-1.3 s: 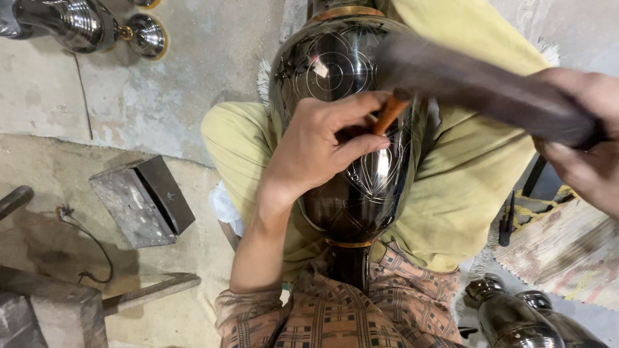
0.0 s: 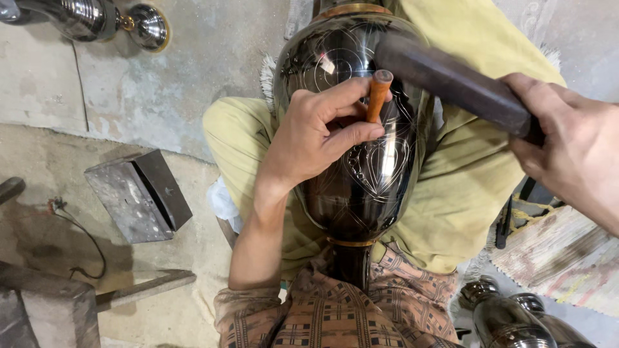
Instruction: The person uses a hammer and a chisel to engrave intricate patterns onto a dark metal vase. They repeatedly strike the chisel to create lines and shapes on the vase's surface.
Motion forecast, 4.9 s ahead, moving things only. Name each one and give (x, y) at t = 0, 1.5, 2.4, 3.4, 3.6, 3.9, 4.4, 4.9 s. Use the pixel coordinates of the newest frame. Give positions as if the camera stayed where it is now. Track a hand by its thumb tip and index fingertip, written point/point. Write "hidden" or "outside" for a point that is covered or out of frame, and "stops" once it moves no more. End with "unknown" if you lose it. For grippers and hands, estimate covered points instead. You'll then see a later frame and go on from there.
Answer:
orange-handled chisel: (378, 98) (338, 128) (337, 151) (369, 109) (365, 111) (363, 115) (350, 123) (334, 147)
dark wooden mallet bar: (457, 84) (378, 39) (362, 120) (521, 51) (455, 54) (480, 44) (409, 50) (356, 102)
left hand: (380, 130)/(384, 86) (359, 138)/(344, 120) (355, 143)/(338, 138) (374, 135)/(373, 91) (373, 136)/(368, 91) (372, 137)/(363, 90) (366, 143)/(350, 108) (358, 150)/(338, 142)
right hand: (525, 134)/(511, 83) (500, 72)/(451, 45) (473, 101)/(417, 69) (520, 99)/(533, 24) (528, 110)/(511, 50) (495, 105)/(486, 32) (517, 107)/(476, 54) (457, 93)/(407, 46)

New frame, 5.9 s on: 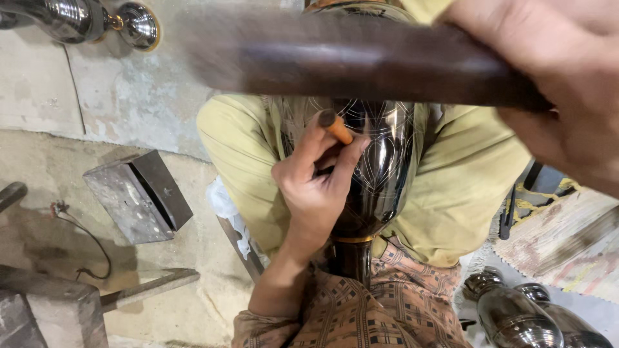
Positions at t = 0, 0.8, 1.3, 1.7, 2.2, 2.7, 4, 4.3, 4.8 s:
orange-handled chisel: (338, 129) (414, 136) (418, 131) (423, 142) (415, 136) (343, 107) (350, 112) (350, 119) (325, 145)
dark wooden mallet bar: (368, 61) (508, 130) (497, 152) (548, 146) (579, 169) (454, 114) (433, 45) (430, 48) (414, 74)
left hand: (364, 139)/(340, 116) (402, 164)/(423, 129) (402, 166)/(432, 126) (402, 169)/(437, 138) (401, 165)/(426, 130) (356, 131)/(344, 98) (364, 134)/(351, 93) (364, 137)/(350, 97) (350, 143)/(337, 136)
right hand: (500, 85)/(443, 34) (524, 181)/(550, 146) (481, 197)/(512, 169) (483, 194)/(518, 186) (509, 181)/(549, 166) (501, 158)/(495, 118) (499, 96)/(474, 42) (496, 102)/(467, 48) (509, 101)/(477, 57)

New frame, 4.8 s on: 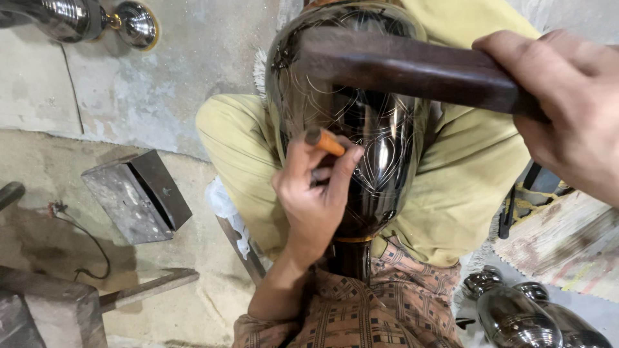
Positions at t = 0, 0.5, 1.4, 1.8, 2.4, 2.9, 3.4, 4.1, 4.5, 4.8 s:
orange-handled chisel: (328, 143) (330, 156) (355, 144) (381, 123) (382, 132) (372, 138) (371, 140) (376, 141) (377, 145) (375, 153)
dark wooden mallet bar: (421, 70) (376, 118) (420, 106) (491, 56) (424, 81) (518, 65) (549, 66) (444, 59) (484, 66) (495, 68)
left hand: (353, 141)/(341, 134) (354, 150)/(336, 144) (375, 147)/(365, 138) (386, 146)/(378, 124) (387, 153)/(383, 129) (384, 155)/(377, 138) (381, 158)/(378, 133) (383, 159)/(381, 135) (386, 162)/(379, 141) (385, 165)/(380, 145)
right hand: (519, 99)/(488, 52) (478, 101)/(427, 67) (518, 97)/(463, 57) (496, 109)/(491, 40) (512, 129)/(479, 76) (513, 133)/(481, 92) (508, 121)/(509, 108) (511, 116)/(480, 73) (494, 120)/(462, 75) (506, 125)/(490, 76)

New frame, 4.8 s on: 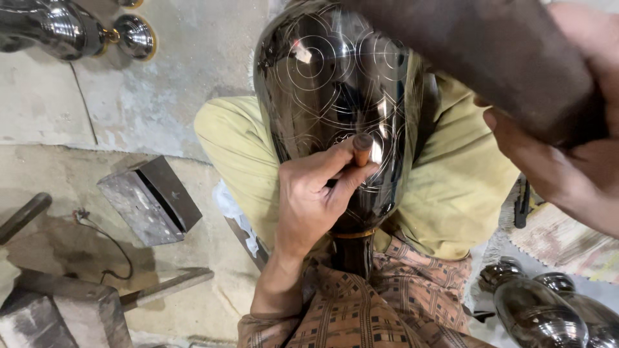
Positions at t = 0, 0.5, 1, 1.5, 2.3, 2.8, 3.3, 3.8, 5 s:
orange-handled chisel: (362, 152) (364, 149) (334, 145) (370, 89) (382, 92) (398, 100) (427, 120) (430, 114) (411, 103)
dark wooden mallet bar: (484, 53) (480, 52) (418, 114) (473, 105) (492, 52) (493, 87) (530, 136) (498, 151) (601, 86)
left hand: (373, 163)/(366, 142) (373, 162)/(366, 150) (357, 151)/(350, 145) (383, 118)/(371, 74) (389, 121)/(386, 72) (398, 132)/(399, 87) (414, 152)/(435, 114) (420, 151)/(447, 103) (401, 137)/(407, 102)
right hand: (501, 115)/(477, 63) (498, 128)/(457, 82) (512, 141)/(496, 98) (484, 152)/(509, 122) (532, 98)/(536, 56) (529, 127)/(555, 79) (505, 173)/(546, 153) (482, 195)/(512, 171) (532, 147)/(574, 103)

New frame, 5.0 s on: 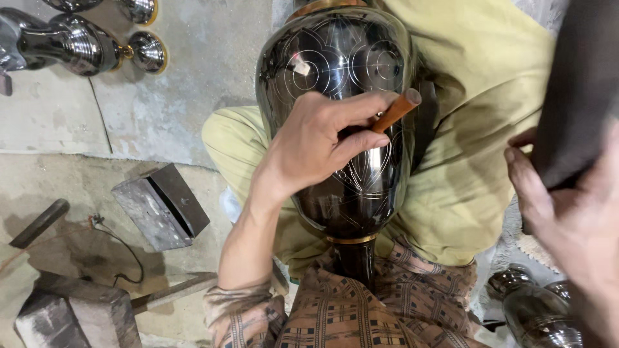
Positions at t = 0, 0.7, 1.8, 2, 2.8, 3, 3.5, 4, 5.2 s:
orange-handled chisel: (395, 112) (340, 119) (368, 100) (371, 105) (363, 106) (360, 111) (341, 132) (344, 117) (423, 124)
dark wooden mallet bar: (577, 92) (423, 68) (465, 57) (446, 74) (431, 64) (420, 71) (391, 93) (413, 72) (557, 101)
left hand: (386, 144)/(392, 112) (358, 134)/(341, 108) (380, 129)/(375, 86) (378, 129)/(373, 93) (375, 126)/(365, 97) (370, 126)/(357, 95) (363, 132)/(349, 131) (369, 129)/(351, 110) (411, 156)/(419, 128)
right hand: (516, 153)/(553, 109) (533, 114)/(491, 67) (526, 100)/(499, 55) (512, 106)/(496, 55) (505, 93)/(498, 36) (512, 91)/(484, 43) (496, 92)/(464, 45) (495, 86)/(464, 39) (502, 156)/(555, 119)

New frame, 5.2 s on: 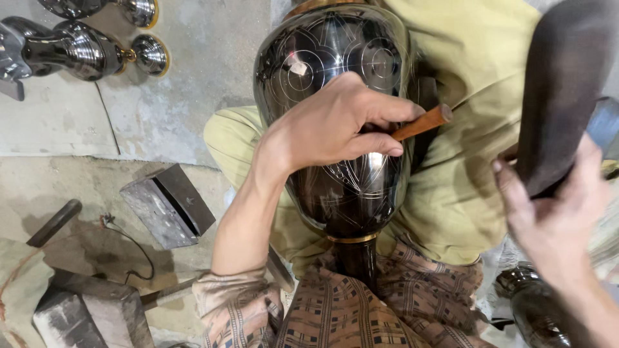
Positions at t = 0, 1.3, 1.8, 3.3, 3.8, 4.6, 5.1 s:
orange-handled chisel: (420, 124) (373, 92) (359, 100) (329, 135) (346, 133) (390, 119) (382, 128)
dark wooden mallet bar: (561, 97) (496, 116) (546, 49) (413, 73) (406, 91) (468, 88) (448, 99)
left hand: (407, 158)/(416, 128) (386, 118)/(383, 75) (370, 124)/(359, 78) (356, 138)/(334, 125) (367, 137)/(353, 121) (391, 148)/(388, 115) (387, 150)/(380, 125)
right hand: (504, 154)/(559, 116) (500, 165)/(522, 124) (494, 117)/(492, 63) (500, 86)/(464, 32) (502, 100)/(480, 51) (513, 133)/(519, 80) (512, 140)/(502, 93)

